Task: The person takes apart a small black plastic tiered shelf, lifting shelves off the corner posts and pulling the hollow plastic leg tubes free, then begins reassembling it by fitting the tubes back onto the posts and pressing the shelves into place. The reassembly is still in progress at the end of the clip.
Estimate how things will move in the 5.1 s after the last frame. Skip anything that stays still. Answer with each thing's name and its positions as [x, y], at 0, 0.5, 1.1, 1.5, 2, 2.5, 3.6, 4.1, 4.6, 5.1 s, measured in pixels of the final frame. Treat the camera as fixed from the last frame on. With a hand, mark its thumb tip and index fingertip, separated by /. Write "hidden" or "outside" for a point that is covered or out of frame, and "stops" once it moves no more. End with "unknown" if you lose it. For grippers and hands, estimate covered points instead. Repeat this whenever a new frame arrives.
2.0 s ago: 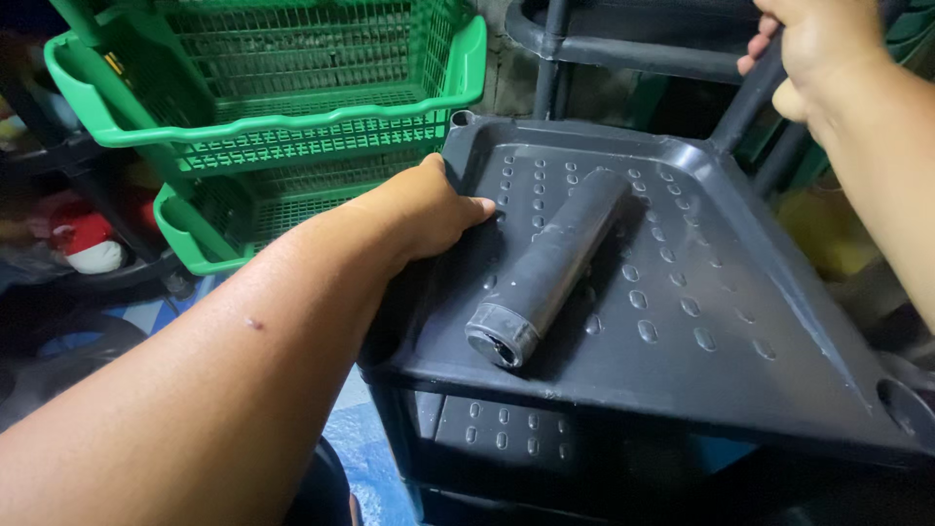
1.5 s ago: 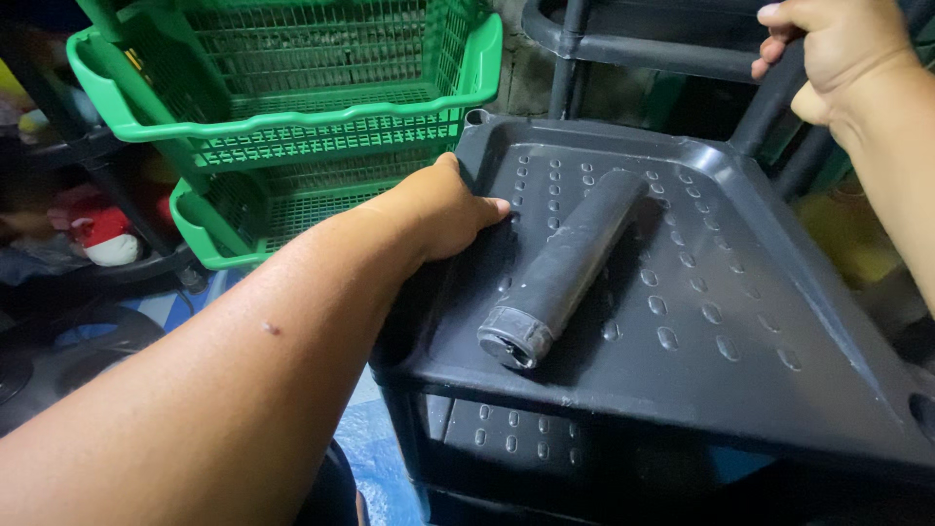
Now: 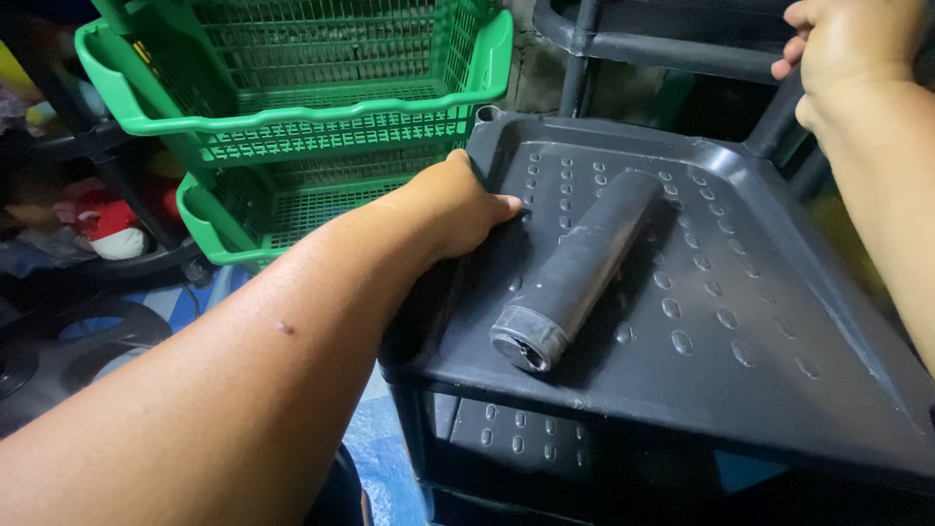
black plastic leg tube: [792, 91] [794, 87] [788, 96] [798, 92] [790, 100] [804, 95] [821, 35] [823, 36] [823, 43] [829, 29]
right hand: [801, 17]/[802, 23] [795, 30]/[810, 36] outside/[807, 28] [803, 28]/[820, 37] [815, 11]/[814, 37] [814, 27]/[823, 46] outside outside outside outside

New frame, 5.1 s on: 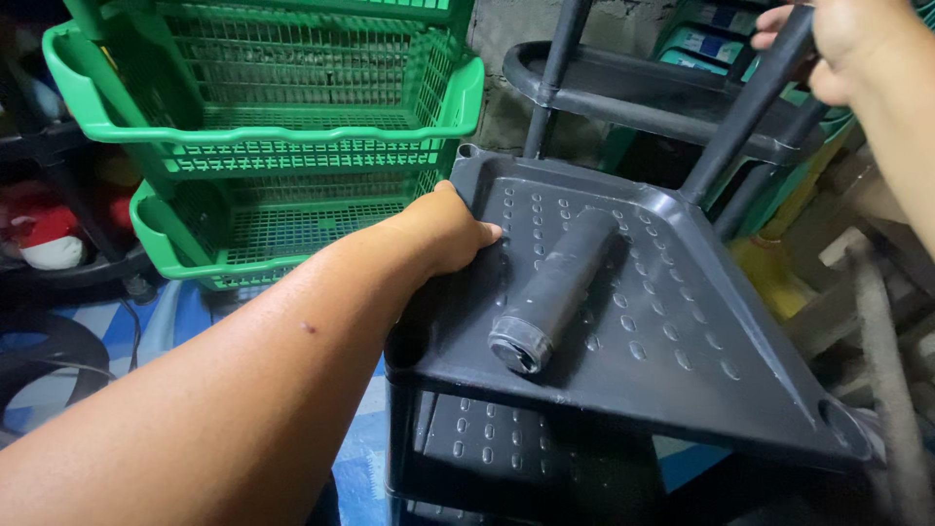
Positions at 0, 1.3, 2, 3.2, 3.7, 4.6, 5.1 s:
black plastic leg tube: [748, 105] [732, 140] [728, 145] [727, 144] [728, 145] [722, 143] [728, 148]
right hand: outside/[779, 11] [755, 77]/[755, 93] [736, 70]/[748, 88] [761, 58]/[748, 84] [762, 64]/[747, 86] [751, 58]/[742, 88] [764, 77]/[756, 101]

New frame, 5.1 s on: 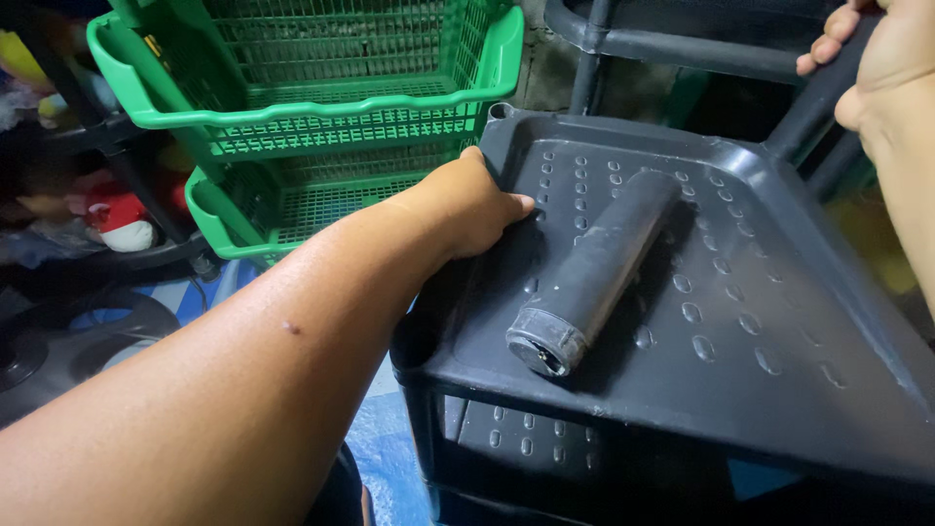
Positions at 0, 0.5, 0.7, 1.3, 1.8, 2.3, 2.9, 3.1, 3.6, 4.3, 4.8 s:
black plastic leg tube: [821, 88] [823, 85] [826, 80] outside stops
black plastic leg tube: [596, 269] [596, 269] [596, 269] [596, 269] [596, 269] [643, 174] [721, 39] [717, 17] [608, 26] [539, 32] [534, 26]
left hand: [533, 206]/[479, 174] [534, 209]/[475, 172] [538, 208]/[482, 176] [536, 204]/[483, 170] [557, 218]/[502, 168] [638, 127]/[636, 169] [618, 134]/[562, 89] [558, 148]/[502, 172] [550, 214]/[501, 214] stops
right hand: outside/[861, 24] outside/[853, 17] outside [682, 148]/[700, 171] [601, 191]/[667, 154] [692, 92]/[703, 115] outside outside outside outside outside/[561, 3]

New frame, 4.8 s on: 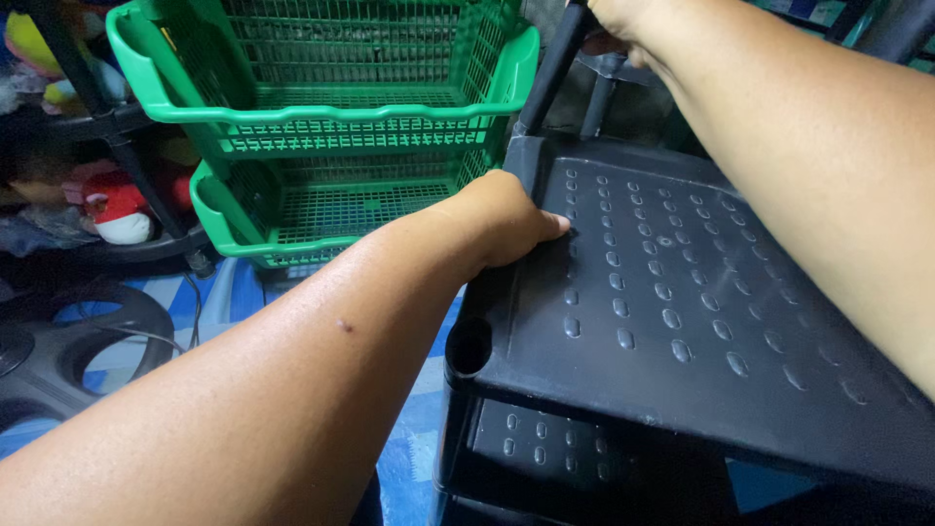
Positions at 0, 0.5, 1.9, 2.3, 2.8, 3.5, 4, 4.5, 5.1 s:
right hand: outside/[584, 26] outside/[554, 20] unknown

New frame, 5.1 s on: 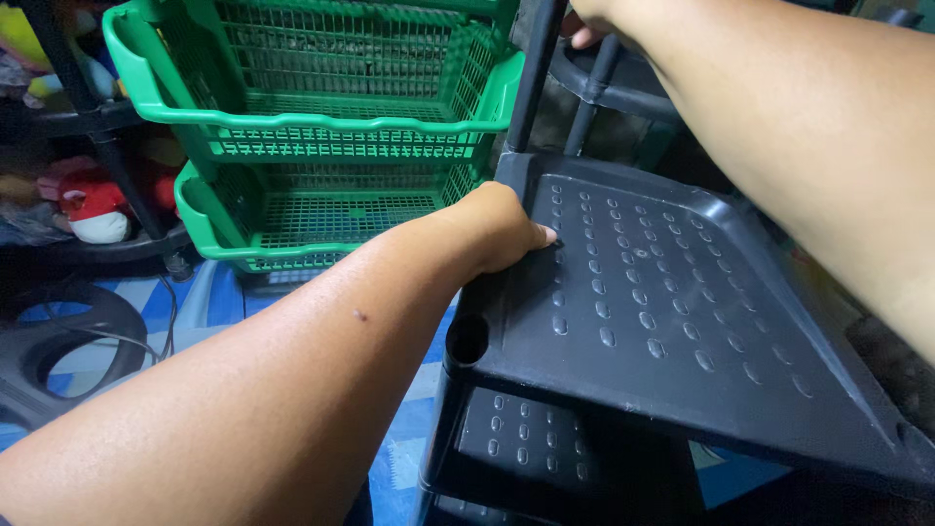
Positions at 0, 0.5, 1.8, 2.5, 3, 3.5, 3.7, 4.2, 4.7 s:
left hand: [557, 239]/[510, 230] [555, 245]/[502, 233] [552, 243]/[498, 221] [555, 244]/[492, 213] [552, 249]/[482, 209] [552, 241]/[492, 208] [550, 245]/[485, 209] stops

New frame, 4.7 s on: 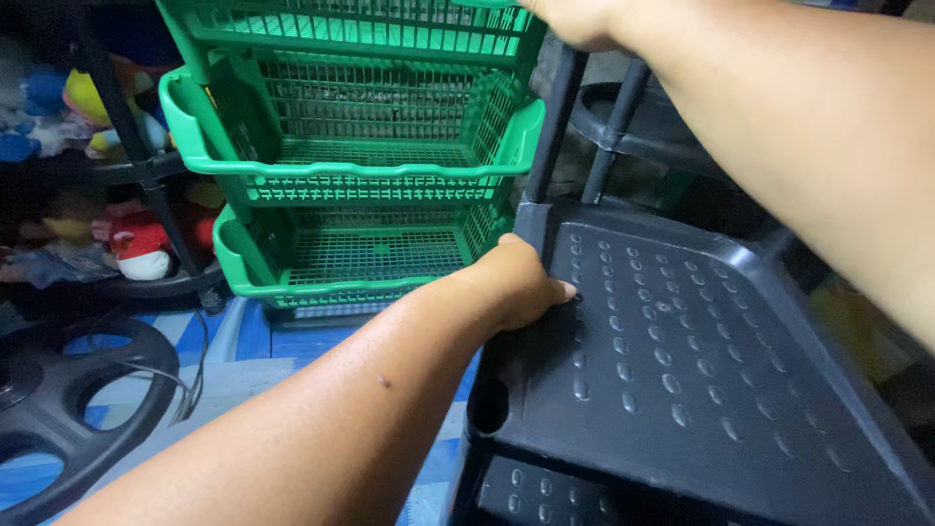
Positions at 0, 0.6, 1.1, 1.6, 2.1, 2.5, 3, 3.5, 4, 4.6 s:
left hand: [574, 299]/[505, 258] [580, 296]/[511, 252] [580, 299]/[515, 256] [581, 295]/[515, 252] [580, 298]/[513, 257] [584, 299]/[514, 257] [580, 286]/[543, 287] [580, 286]/[537, 287] [579, 282]/[532, 277] [685, 333]/[661, 239]
right hand: outside/[539, 13] [521, 173]/[536, 151] [525, 181]/[537, 148] [523, 175]/[554, 173] [521, 184]/[535, 179] [516, 181]/[530, 171] [515, 167]/[524, 176] [513, 181]/[535, 171] [618, 272]/[639, 219] [766, 407]/[775, 353]

